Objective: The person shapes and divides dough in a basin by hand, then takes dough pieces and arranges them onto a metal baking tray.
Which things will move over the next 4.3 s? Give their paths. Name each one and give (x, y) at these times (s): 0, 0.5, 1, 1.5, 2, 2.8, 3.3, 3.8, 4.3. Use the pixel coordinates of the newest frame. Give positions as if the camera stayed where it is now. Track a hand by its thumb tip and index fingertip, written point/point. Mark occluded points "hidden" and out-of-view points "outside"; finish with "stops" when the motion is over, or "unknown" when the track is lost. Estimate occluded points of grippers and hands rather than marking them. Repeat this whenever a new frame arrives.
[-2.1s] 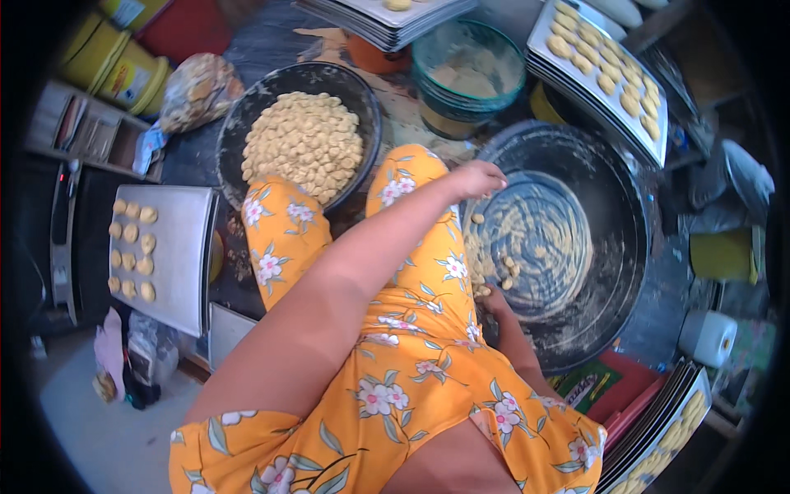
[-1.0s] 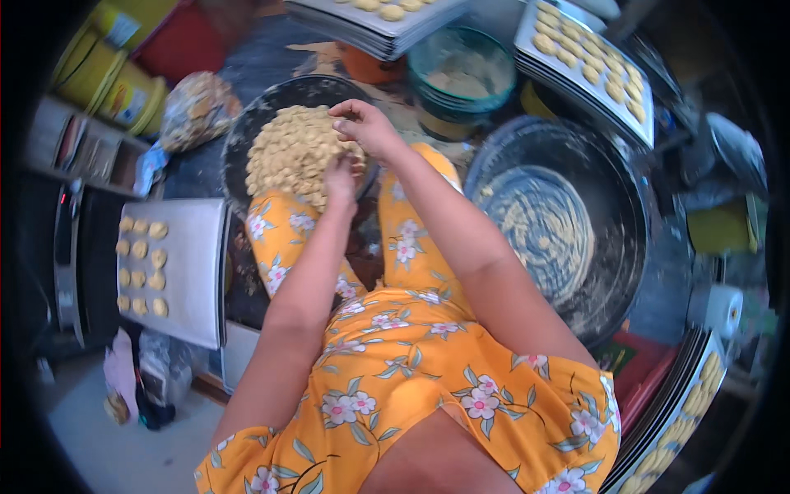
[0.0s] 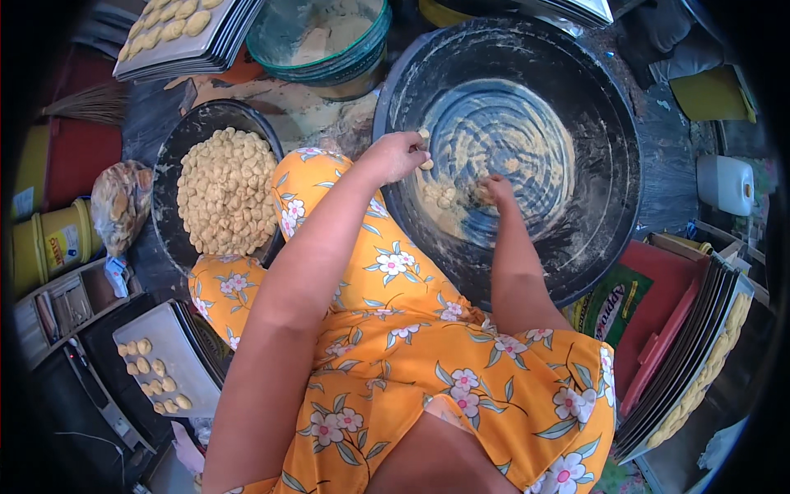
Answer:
handful of small dough pieces: (479, 193) (439, 195) (399, 97) (481, 186) (436, 187) (432, 200) (411, 139) (447, 141) (209, 143)
large black basin: (507, 163) (500, 160) (513, 166) (502, 161) (508, 161) (501, 160) (480, 147) (473, 180) (473, 180)
left hand: (427, 158)/(421, 151) (425, 159)/(419, 153) (416, 161)/(415, 153) (414, 157)/(409, 151) (423, 157)/(417, 151) (422, 159)/(417, 154) (406, 160)/(401, 155) (332, 146)/(339, 132) (301, 406)/(304, 391)
right hand: (475, 182)/(477, 178) (443, 205)/(441, 189) (397, 112)/(417, 90) (476, 176)/(495, 173) (436, 192)/(441, 181) (433, 208)/(430, 196) (404, 150)/(414, 135) (454, 136)/(456, 124) (269, 61)/(302, 16)

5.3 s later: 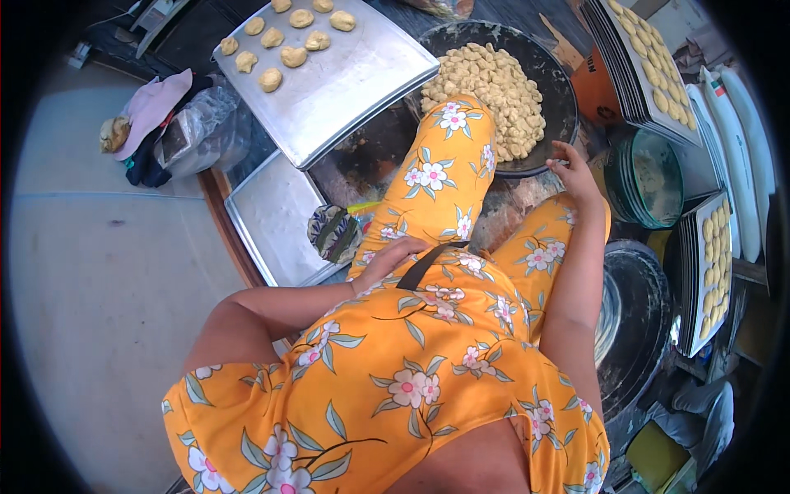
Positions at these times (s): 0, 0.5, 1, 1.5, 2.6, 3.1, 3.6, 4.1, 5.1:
left hand: (415, 261)/(428, 248) (407, 257)/(420, 248) (406, 246)/(417, 237) (411, 244)/(420, 238) (408, 233)/(416, 227) (403, 229)/(410, 225) (402, 228)/(409, 224) (405, 230)/(410, 225) (529, 466)/(538, 426)
right hand: (547, 162)/(553, 143) (547, 163)/(552, 145) (546, 165)/(550, 147) (547, 165)/(551, 147) (549, 167)/(555, 147) (531, 184)/(529, 166) (530, 185)/(523, 167) (529, 185)/(522, 166) (522, 187)/(523, 168)

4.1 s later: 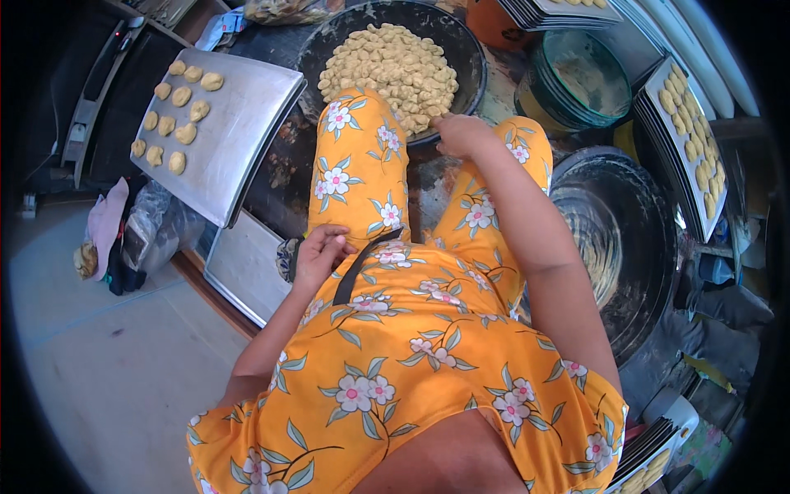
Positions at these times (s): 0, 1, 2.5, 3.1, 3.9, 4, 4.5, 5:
bunch of dough balls: hidden hidden (587, 226) (582, 221) (546, 222) (546, 222) (546, 222) hidden
large black basin: (601, 247) (601, 247) (601, 247) (591, 264) (579, 269) (583, 263) stops
left hand: (340, 239)/(345, 232) (435, 476)/(450, 426) (567, 217)/(565, 205) (571, 207)/(564, 202) (578, 195)/(581, 183) (588, 164)/(596, 145) (563, 124)/(569, 105) (560, 120)/(572, 108)
right hand: (452, 141)/(439, 126) (448, 146)/(444, 127) (562, 258)/(565, 261) (561, 228)/(560, 228) (538, 252)/(538, 240) (551, 236)/(552, 222) (558, 77)/(559, 73) (517, 99)/(512, 104)

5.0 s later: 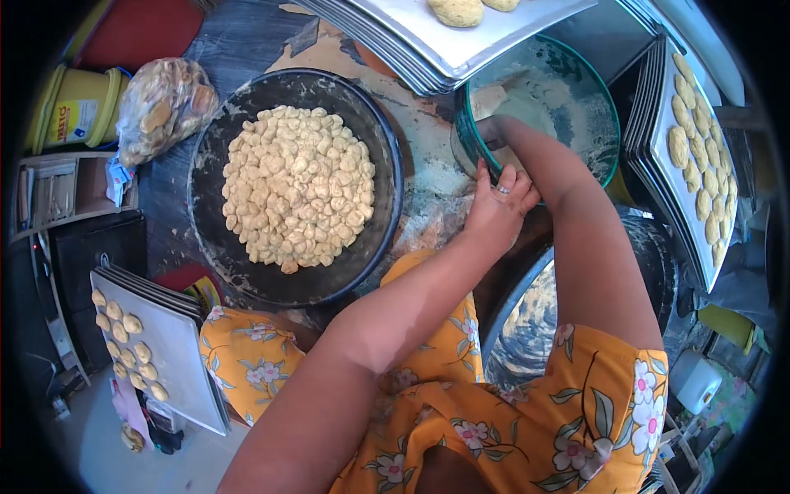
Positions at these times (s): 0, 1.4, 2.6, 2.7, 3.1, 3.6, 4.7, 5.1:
bunch of dough balls: hidden (529, 274) (492, 326) (494, 330) (522, 355) (593, 332) (572, 343) (581, 335)
bunch of dough balls: hidden hidden (524, 361) (524, 361) (524, 361) (524, 361) (524, 361) (495, 320)
large black basin: (574, 303) (579, 340) (582, 367) (585, 374) (588, 393) stops
green plastic sieve bowl: (538, 114) (554, 142) stops
left hand: (518, 208)/(534, 182) (547, 303)/(551, 273) (535, 293)/(537, 262) (538, 294)/(542, 262) (545, 329)/(551, 294) (581, 345)/(593, 318) (596, 332)/(590, 321) (607, 310)/(593, 322)
right hand: (458, 149)/(455, 151) (558, 261)/(563, 256) (486, 336)/(490, 330) (484, 344)/(486, 336) (539, 344)/(524, 335) (512, 331)/(512, 329) (558, 309)/(559, 291) (490, 315)/(496, 304)

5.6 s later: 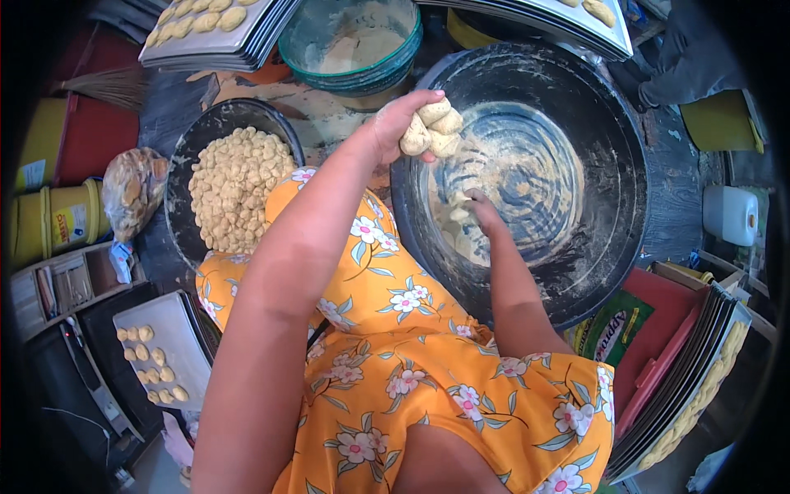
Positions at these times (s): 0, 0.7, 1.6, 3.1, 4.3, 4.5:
bunch of dough balls: (432, 128) (409, 129) (196, 373) hidden hidden hidden
bunch of dough balls: (462, 207) (469, 218) (180, 363) hidden hidden hidden
left hand: (440, 92)/(454, 117) (408, 92)/(423, 105) (198, 365)/(188, 376) (198, 374)/(194, 378) (189, 373)/(180, 373) (186, 364)/(176, 363)
right hand: (461, 206)/(460, 198) (474, 227)/(475, 208) (197, 356)/(181, 349) (170, 340)/(161, 330) (168, 336)/(156, 327) (181, 348)/(171, 338)

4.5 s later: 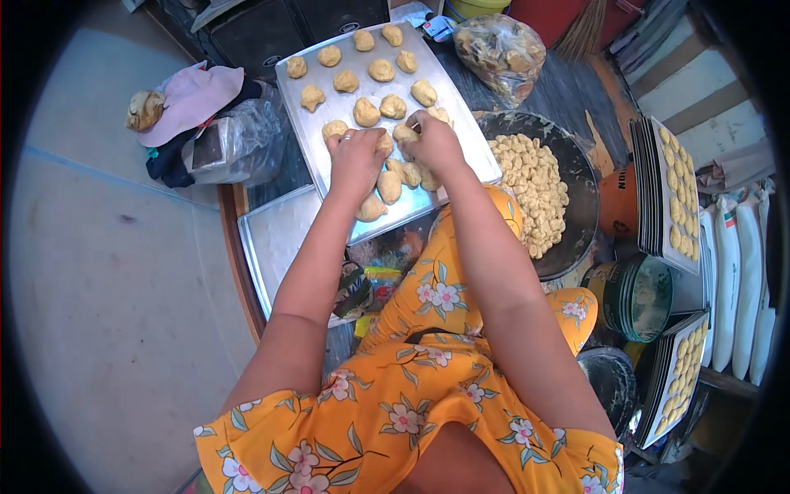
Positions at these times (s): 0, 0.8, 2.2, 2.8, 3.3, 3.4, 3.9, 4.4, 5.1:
dough ball: (370, 207) (373, 194) (373, 190) (373, 190) (377, 194) stops
dough ball: (405, 172) (425, 174) stops
dough ball: (427, 175) (443, 151) hidden hidden hidden hidden (444, 150) stops
left hand: (387, 154)/(382, 135) (375, 209)/(370, 183) (394, 120)/(392, 98) (345, 131)/(330, 116) (378, 190)/(367, 164) (386, 214)/(381, 187) (405, 194)/(401, 169) (411, 144)/(403, 124) (403, 104)/(392, 86)
right hand: (405, 147)/(413, 129) (424, 185)/(424, 171) (436, 137)/(443, 114) (440, 132)/(447, 119) (420, 152)/(422, 133) (423, 150)/(426, 130) (442, 155)/(452, 134) (444, 148)/(457, 131) (438, 147)/(451, 126)

